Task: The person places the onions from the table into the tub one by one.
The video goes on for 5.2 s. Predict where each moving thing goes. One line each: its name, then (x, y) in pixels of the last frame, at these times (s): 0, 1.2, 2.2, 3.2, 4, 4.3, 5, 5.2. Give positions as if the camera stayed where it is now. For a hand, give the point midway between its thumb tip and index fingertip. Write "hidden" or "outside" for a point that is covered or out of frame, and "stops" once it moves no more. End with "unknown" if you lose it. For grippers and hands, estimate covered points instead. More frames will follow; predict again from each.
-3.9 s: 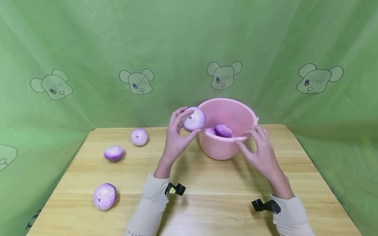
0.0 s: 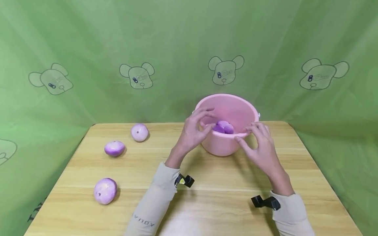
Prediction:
left hand: (224, 122) (214, 141) (199, 159) (168, 158) (145, 162) (138, 169) (133, 181) (131, 184)

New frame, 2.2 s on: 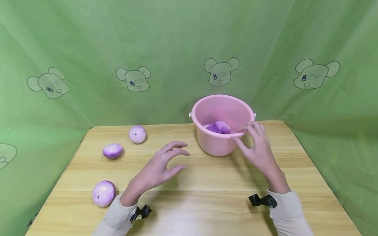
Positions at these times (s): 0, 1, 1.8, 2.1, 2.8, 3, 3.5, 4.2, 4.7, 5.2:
purple and white onion: (104, 193) (104, 193) (104, 193) (104, 193) (104, 193) (105, 192) (105, 193) (103, 193) (103, 188) (104, 182)
left hand: (196, 160) (166, 159) (143, 164) (137, 171) (132, 183) (130, 186) (129, 189) (128, 191) (126, 184) (126, 179)

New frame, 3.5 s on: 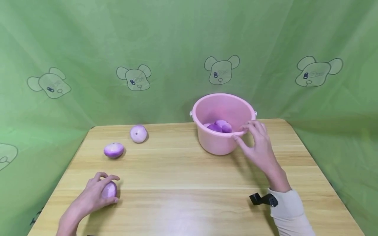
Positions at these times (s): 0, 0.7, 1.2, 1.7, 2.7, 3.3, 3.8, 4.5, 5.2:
purple and white onion: (106, 192) (105, 192) (105, 187) (106, 181) (111, 164) (121, 156) (128, 149) (134, 139) (137, 132)
left hand: (131, 188) (129, 190) (127, 183) (127, 178) (133, 162) (140, 154) (146, 146) (151, 137) (153, 130)

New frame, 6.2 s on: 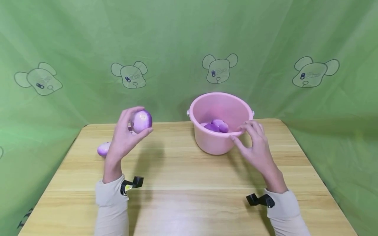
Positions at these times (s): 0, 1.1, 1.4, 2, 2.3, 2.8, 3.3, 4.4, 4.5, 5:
purple and white onion: (141, 121) (153, 120) (156, 119) (159, 117) (162, 116) (170, 116) (176, 115) (188, 112) (189, 112) (201, 112)
left hand: (158, 119) (169, 119) (171, 118) (173, 116) (176, 115) (181, 116) (188, 116) (201, 111) (202, 111) (213, 112)

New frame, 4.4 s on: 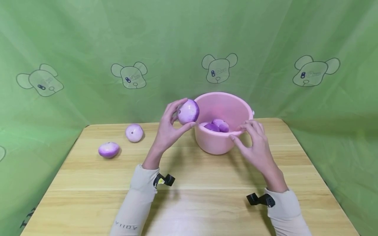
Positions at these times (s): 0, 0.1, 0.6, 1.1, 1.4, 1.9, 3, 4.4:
purple and white onion: (188, 112) (189, 111) (200, 111) (207, 113) (210, 118) (210, 115) stops
left hand: (200, 111) (201, 111) (212, 111) (220, 114) (222, 117) (216, 119) (187, 117) (167, 115)

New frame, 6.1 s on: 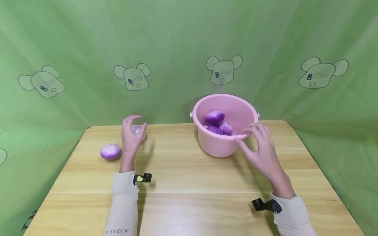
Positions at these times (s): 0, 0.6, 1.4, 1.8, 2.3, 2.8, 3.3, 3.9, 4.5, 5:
left hand: (154, 121) (150, 123) (149, 130) (150, 132) (151, 132) (149, 133) (148, 132) (147, 131) (148, 128) (148, 126)

